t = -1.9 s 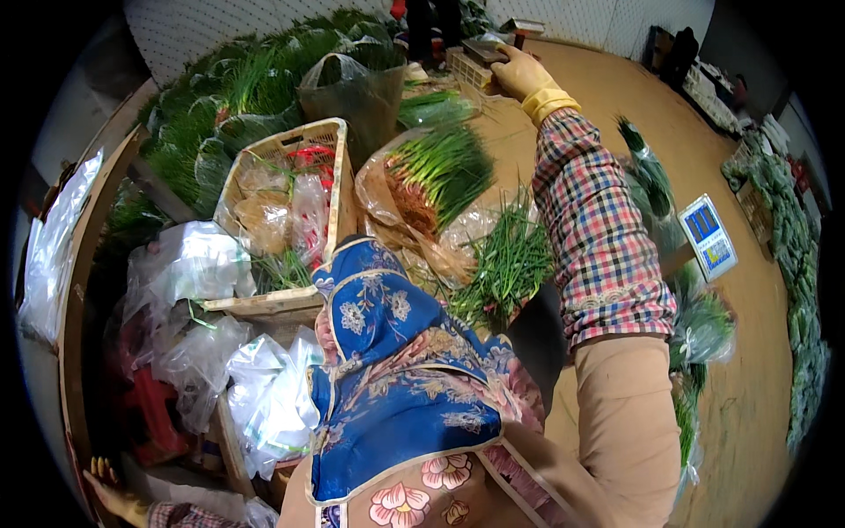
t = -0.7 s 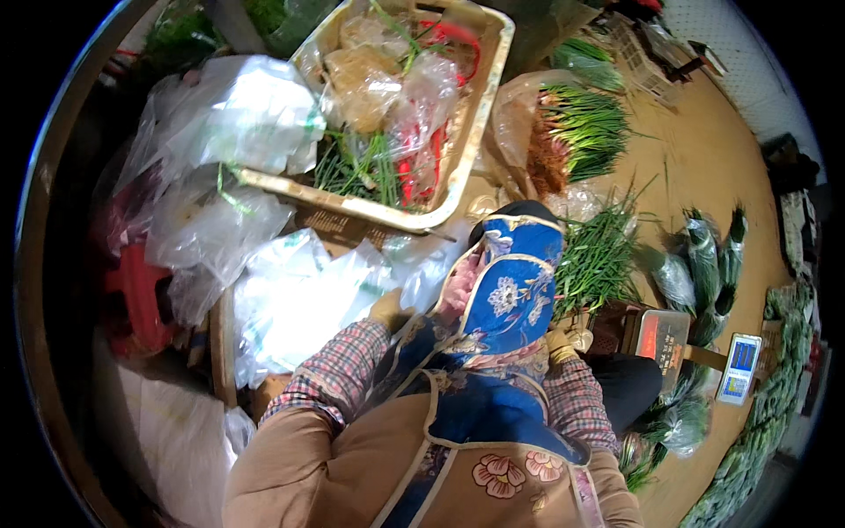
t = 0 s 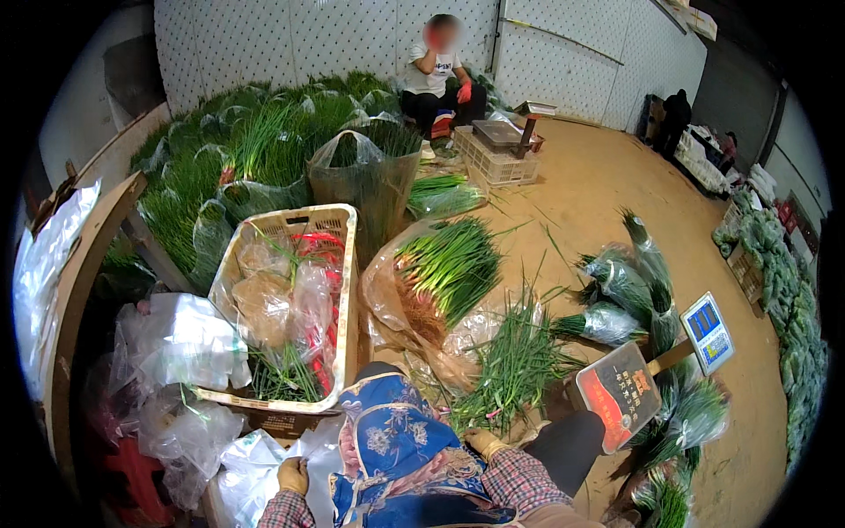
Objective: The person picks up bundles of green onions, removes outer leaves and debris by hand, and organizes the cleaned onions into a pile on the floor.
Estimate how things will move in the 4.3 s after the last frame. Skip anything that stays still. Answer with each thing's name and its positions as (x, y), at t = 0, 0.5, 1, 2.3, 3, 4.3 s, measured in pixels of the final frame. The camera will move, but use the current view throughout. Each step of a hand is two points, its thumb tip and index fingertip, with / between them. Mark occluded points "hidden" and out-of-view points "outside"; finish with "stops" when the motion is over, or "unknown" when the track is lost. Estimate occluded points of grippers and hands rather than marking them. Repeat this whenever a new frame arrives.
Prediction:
clear plastic bag: (321, 455) (310, 464) (347, 411) (486, 402) (607, 389) (511, 365)
left hand: (304, 461)/(302, 463) (296, 449)/(296, 456) (416, 467)/(421, 455) (308, 458)/(324, 461) (313, 464)/(314, 467) (459, 347)/(464, 331)
right hand: (464, 438)/(465, 435) (462, 419)/(456, 416) (418, 431)/(401, 421) (601, 366)/(591, 350) (700, 354)/(689, 339) (590, 318)/(595, 318)

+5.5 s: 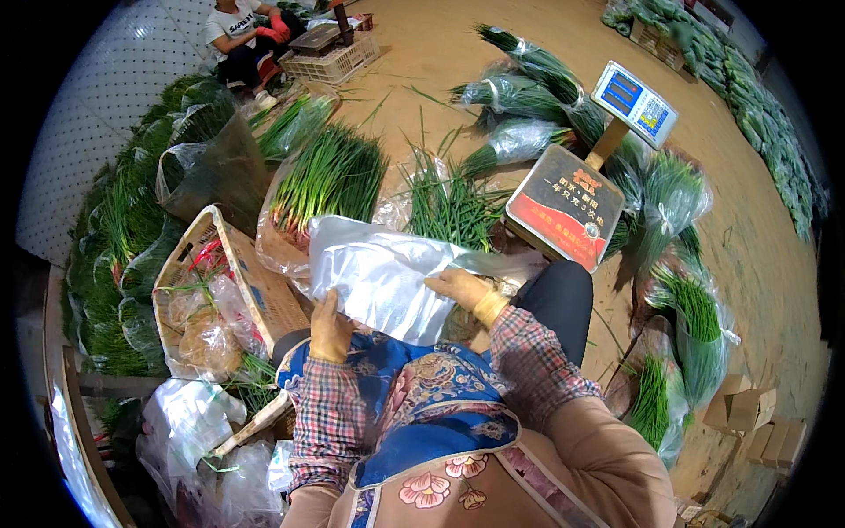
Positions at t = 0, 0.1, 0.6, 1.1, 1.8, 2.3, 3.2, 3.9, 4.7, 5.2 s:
clear plastic bag: (389, 280) (389, 275) (401, 282) (436, 277) (462, 289) (440, 282) (394, 241) (393, 256) (404, 214) (405, 237)
left hand: (341, 294)/(347, 287) (349, 296)/(367, 308) (386, 315)/(381, 323) (366, 307)/(362, 310) (369, 266)/(353, 244) (392, 289)/(391, 293) (293, 294)/(290, 279) (315, 207)/(313, 189) (260, 258)/(265, 227) (237, 261)/(258, 250)
right hand: (428, 279)/(436, 287) (426, 284)/(437, 292) (444, 285)/(434, 281) (453, 277)/(449, 280) (414, 280)/(407, 263) (423, 287)/(419, 277) (574, 175)/(560, 167) (495, 201)/(476, 162) (572, 158)/(566, 143) (554, 209)/(548, 194)

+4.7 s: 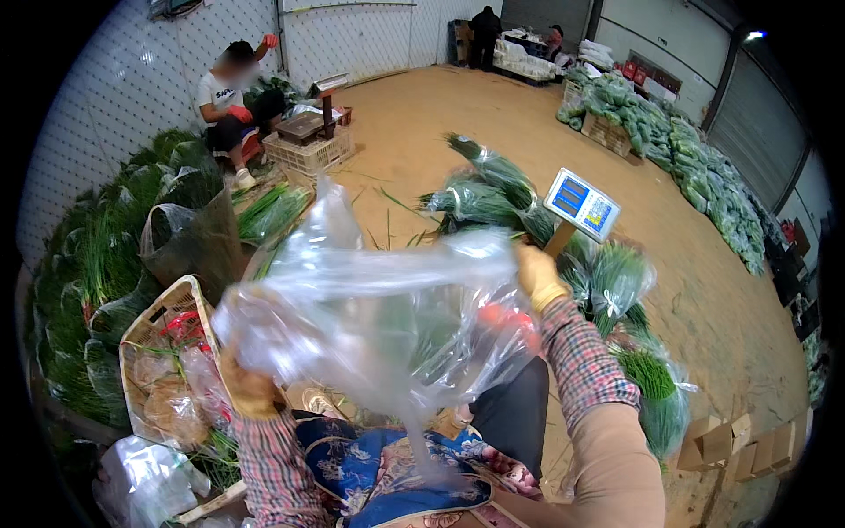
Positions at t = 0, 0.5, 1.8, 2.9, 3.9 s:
clear plastic bag: (383, 317) (378, 343) (554, 258) (521, 291) (522, 297)
left hand: (254, 343)/(256, 315) (211, 341)/(231, 333) (470, 243)/(464, 227) (459, 333)/(465, 327) (297, 334)/(282, 327)
right hand: (521, 261)/(515, 248) (505, 308)/(500, 295) (652, 370)/(642, 361) (525, 312)/(530, 303) (313, 318)/(317, 319)

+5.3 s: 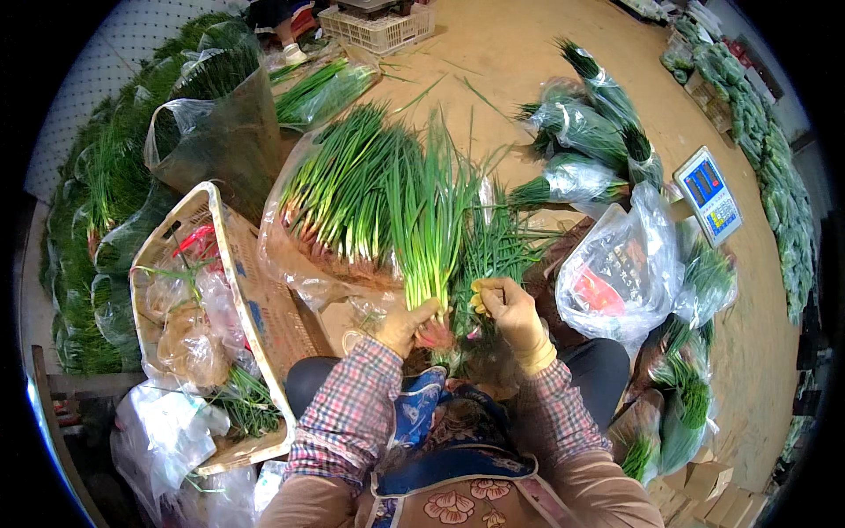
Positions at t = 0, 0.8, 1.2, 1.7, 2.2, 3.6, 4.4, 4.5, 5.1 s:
bunch of green onions: (428, 244) (420, 296) (412, 295) (412, 299) (430, 297) (448, 283) (461, 298) (457, 291) (434, 284)
left hand: (439, 302)/(435, 290) (437, 359)/(435, 335) (430, 354)/(431, 330) (429, 355)/(438, 334) (435, 359)/(440, 333) (448, 368)/(447, 344) (443, 384)/(456, 356) (436, 380)/(452, 353) (438, 357)/(451, 327)
right hand: (482, 293)/(478, 290) (467, 298)/(469, 293) (465, 299)/(471, 295) (449, 327)/(441, 311) (504, 288)/(504, 278) (503, 169)/(505, 144) (588, 147)/(593, 146) (614, 148)/(617, 149) (446, 351)/(457, 318)

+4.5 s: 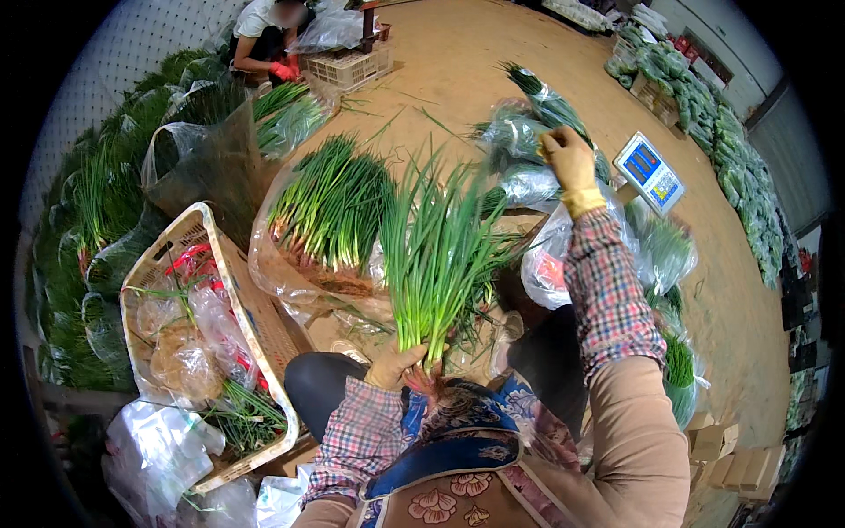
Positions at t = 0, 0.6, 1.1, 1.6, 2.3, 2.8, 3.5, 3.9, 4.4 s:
bunch of green onions: (430, 271) (410, 270) (384, 272) (395, 262) (363, 274) (331, 293) (323, 277) (356, 290) (359, 268)
left hand: (423, 349)/(434, 328) (422, 326)/(429, 308) (418, 306)/(419, 296) (422, 312)/(426, 299) (396, 299)/(406, 288) (357, 288)/(364, 279) (369, 288)/(370, 283) (381, 296)/(385, 296) (386, 293)/(396, 288)
right hand: (543, 139)/(547, 140) (428, 328)/(434, 302) (426, 344)/(420, 319) (484, 280)/(476, 257) (453, 301)/(457, 298) (539, 251)/(532, 247) (430, 295)/(433, 295) (434, 342)/(433, 336) (432, 340)/(442, 293)

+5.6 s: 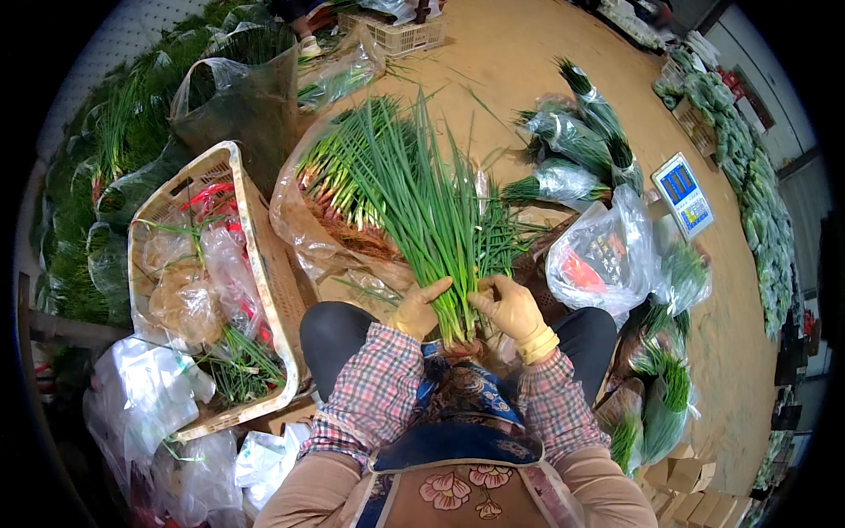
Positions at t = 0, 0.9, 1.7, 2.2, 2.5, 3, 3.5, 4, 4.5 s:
bunch of green onions: (436, 238) (447, 259) (446, 249) (446, 246) (438, 238) (439, 240) (447, 238) (464, 236) (472, 247)
left hand: (447, 280)/(462, 266) (462, 292)/(468, 273) (449, 286)/(460, 273) (433, 269)/(460, 271) (445, 276)/(460, 267) (456, 282)/(459, 262) (454, 281)/(456, 264) (465, 300)/(474, 274) (469, 302)/(483, 276)
right hand: (473, 299)/(483, 283) (471, 274)/(469, 261) (476, 282)/(504, 235) (448, 295)/(464, 287) (453, 277)/(466, 273) (468, 273)/(473, 267) (508, 245)/(520, 238) (505, 152)/(500, 130) (483, 169)/(465, 152)

